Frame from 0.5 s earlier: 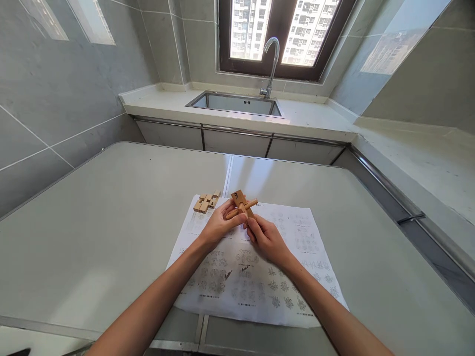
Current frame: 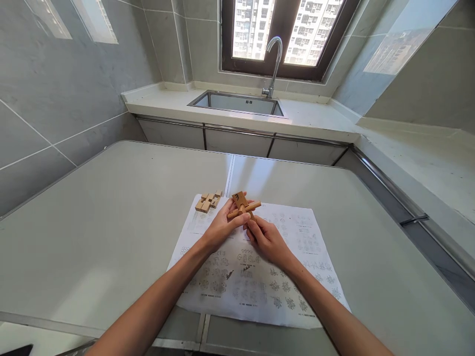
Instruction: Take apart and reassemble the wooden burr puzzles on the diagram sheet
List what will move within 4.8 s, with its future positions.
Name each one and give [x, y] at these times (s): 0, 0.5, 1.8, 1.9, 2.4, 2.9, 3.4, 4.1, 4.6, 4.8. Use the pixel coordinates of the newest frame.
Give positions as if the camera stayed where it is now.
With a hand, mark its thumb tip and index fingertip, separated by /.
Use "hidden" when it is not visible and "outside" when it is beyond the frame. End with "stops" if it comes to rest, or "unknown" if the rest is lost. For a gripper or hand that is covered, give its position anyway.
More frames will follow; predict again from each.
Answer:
flat brown wooden plank with C-shaped notch: [252, 207] [252, 208] [251, 212] [251, 213] [254, 213] [253, 294] stops
flat brown wooden plank with side notch: [242, 203] [242, 204] [237, 208] [237, 209] [235, 211] [236, 217] [245, 206] [247, 214] [244, 217] [250, 213]
flat brown wooden plank with oval slot: [235, 214] [234, 214] [238, 218] [238, 219] [240, 219] [244, 223] [247, 212] [240, 202] [222, 190] [225, 192]
left hand: [249, 215]/[248, 195] [249, 218]/[249, 197] [256, 225]/[253, 203] [255, 225]/[252, 201] [255, 226]/[248, 197] [248, 206]/[245, 199] [254, 212]/[254, 208] [242, 203]/[242, 193] [224, 192]/[229, 203] [225, 192]/[228, 202]
right hand: [248, 221]/[248, 234] [248, 220]/[249, 235] [246, 227]/[251, 242] [245, 227]/[251, 242] [243, 232]/[251, 244] [241, 234]/[251, 246] [249, 219]/[248, 232] [251, 222]/[257, 236] [251, 228]/[264, 241] [254, 223]/[265, 238]

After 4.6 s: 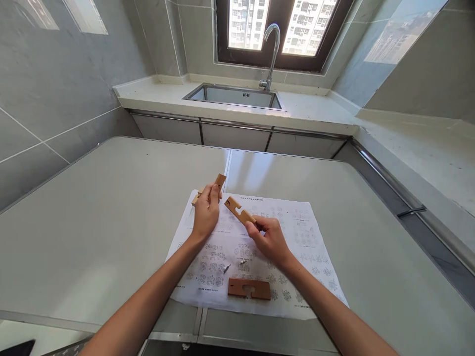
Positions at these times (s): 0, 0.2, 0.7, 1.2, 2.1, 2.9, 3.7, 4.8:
flat brown wooden plank with C-shaped notch: [249, 289] [249, 289] [249, 289] [249, 289] [265, 266] hidden [223, 233] [204, 227]
flat brown wooden plank with side notch: [240, 212] [246, 208] [247, 215] [238, 214] [238, 214] hidden hidden [197, 229]
flat brown wooden plank with oval slot: [217, 185] [221, 187] [234, 201] [228, 205] hidden hidden hidden [189, 236]
left hand: [219, 187]/[225, 198] [221, 187]/[224, 197] [236, 202]/[230, 210] [231, 203]/[223, 213] [249, 222]/[246, 211] [241, 218]/[247, 214] [222, 232]/[225, 224] [205, 235]/[208, 215]
right hand: [247, 222]/[260, 235] [250, 218]/[261, 232] [247, 220]/[255, 234] [245, 222]/[251, 234] [279, 277]/[271, 266] [241, 232]/[242, 224] [257, 249]/[249, 239] [262, 243]/[254, 243]

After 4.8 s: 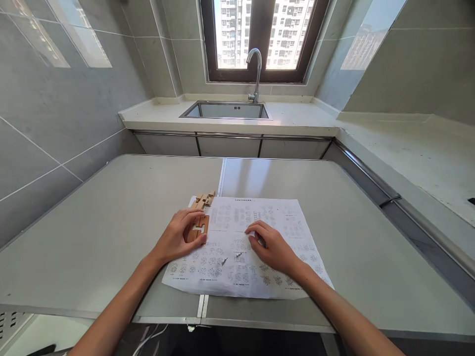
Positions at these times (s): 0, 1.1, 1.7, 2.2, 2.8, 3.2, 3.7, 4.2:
flat brown wooden plank with oval slot: [191, 235] [183, 224] stops
left hand: [204, 234]/[206, 216] [190, 225]/[178, 238] [192, 229]/[182, 243] [190, 232]/[183, 247] [193, 236]/[189, 249] [193, 235]/[189, 249] [192, 226]/[182, 240] [212, 204]/[208, 190]

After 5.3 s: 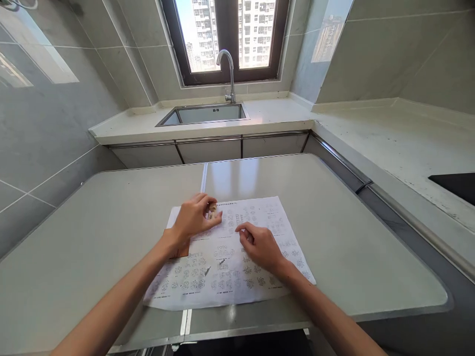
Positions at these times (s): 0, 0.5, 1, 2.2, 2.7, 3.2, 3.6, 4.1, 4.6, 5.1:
pale notched wooden block: hidden hidden [223, 238] [223, 228] [229, 234] [229, 241] [228, 242] [228, 242] [228, 241] [239, 242]
pale notched wooden block: hidden hidden [226, 234] [196, 230] stops
pale notched wooden block: [212, 210] [243, 236] [243, 235] [243, 231] [239, 235] [233, 240] [232, 243] stops
left hand: [219, 212]/[215, 205] [250, 241]/[250, 229] [232, 254]/[232, 225] [216, 230]/[219, 231] [218, 230]/[226, 229] [225, 237]/[229, 234] [225, 238]/[230, 235] [225, 240]/[230, 232] stops
right hand: [243, 234]/[237, 235] [253, 222]/[249, 225] [243, 234]/[240, 225] [236, 241]/[239, 219] [233, 245]/[236, 221] [231, 247]/[226, 226] [232, 249]/[225, 228] [232, 249]/[226, 230] [231, 249]/[226, 230] [227, 256]/[226, 232]

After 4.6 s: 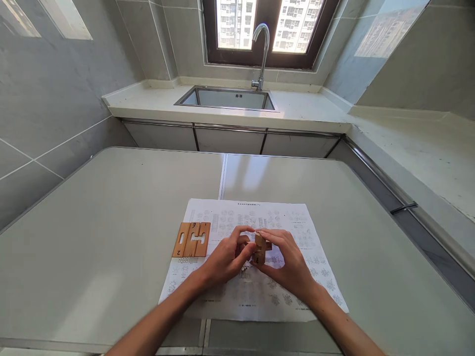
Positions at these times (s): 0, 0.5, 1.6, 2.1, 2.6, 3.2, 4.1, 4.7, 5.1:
pale notched wooden block: [254, 245] [267, 249] [259, 245] [240, 231] [240, 230] [246, 234] stops
pale notched wooden block: [260, 249] [258, 252] [249, 242] [261, 242] [263, 237] [265, 240] [265, 242] [265, 234] [266, 237]
left hand: [254, 244]/[256, 234] [256, 248]/[259, 236] [254, 245]/[251, 230] [245, 228]/[243, 224] [246, 230]/[246, 223] [251, 237]/[252, 227] [254, 240]/[256, 230] stops
right hand: [258, 255]/[261, 236] [254, 262]/[259, 237] [255, 258]/[257, 232] [255, 252]/[258, 229] [259, 246]/[264, 226] [260, 249]/[265, 227] [257, 253]/[261, 232] [262, 245]/[266, 218] [263, 244]/[261, 228]

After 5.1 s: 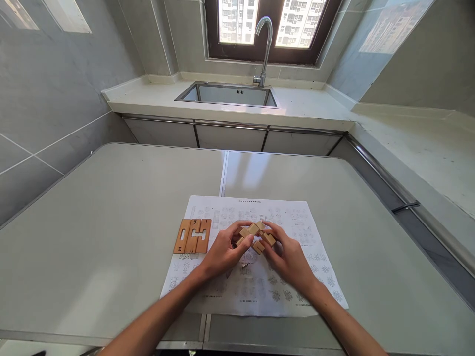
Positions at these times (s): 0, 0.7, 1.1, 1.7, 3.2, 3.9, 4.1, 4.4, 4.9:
pale notched wooden block: [266, 234] [265, 238] [264, 240] [261, 246] [258, 246] [256, 249] [257, 249] [258, 248] [259, 245]
left hand: [255, 236]/[256, 228] [255, 237]/[257, 229] [255, 235]/[255, 227] [256, 237]/[256, 235] [252, 233]/[253, 238] [251, 234]/[252, 240] [251, 234]/[252, 241] [256, 241]/[255, 238] [264, 264]/[256, 234]
right hand: [264, 241]/[261, 225] [264, 243]/[262, 235] [265, 244]/[260, 236] [261, 250]/[258, 243] [262, 250]/[253, 241] [261, 254]/[254, 245] [261, 254]/[254, 245] [263, 251]/[255, 244] [264, 250]/[258, 243]

